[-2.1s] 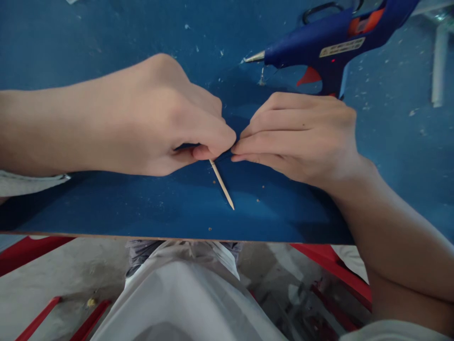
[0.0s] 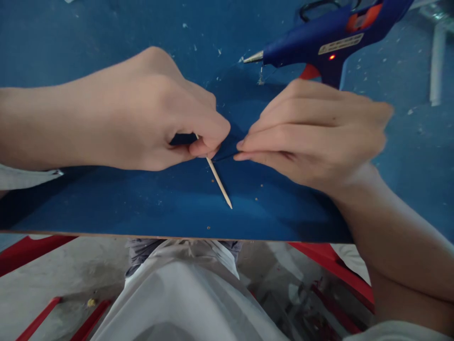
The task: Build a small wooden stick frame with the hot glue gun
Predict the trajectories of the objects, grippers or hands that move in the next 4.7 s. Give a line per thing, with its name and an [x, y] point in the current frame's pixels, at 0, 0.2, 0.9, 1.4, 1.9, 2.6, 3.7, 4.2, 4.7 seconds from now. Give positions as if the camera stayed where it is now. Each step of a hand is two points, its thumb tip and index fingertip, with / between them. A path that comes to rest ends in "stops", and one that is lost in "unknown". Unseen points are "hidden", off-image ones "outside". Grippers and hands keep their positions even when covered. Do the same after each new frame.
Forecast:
left hand: [204, 125]/[186, 154] [205, 127]/[186, 153] [211, 133]/[191, 155] [212, 125]/[209, 153] [217, 134]/[212, 155] [220, 138]/[212, 160] [213, 138]/[211, 160] [210, 135]/[213, 160] unknown
right hand: [239, 144]/[239, 147] [238, 143]/[237, 150] [234, 148]/[237, 149] [236, 147]/[240, 148] [232, 152]/[233, 151] [232, 152]/[235, 156] [238, 152]/[233, 156] [236, 153]/[238, 157] [244, 148]/[240, 154]

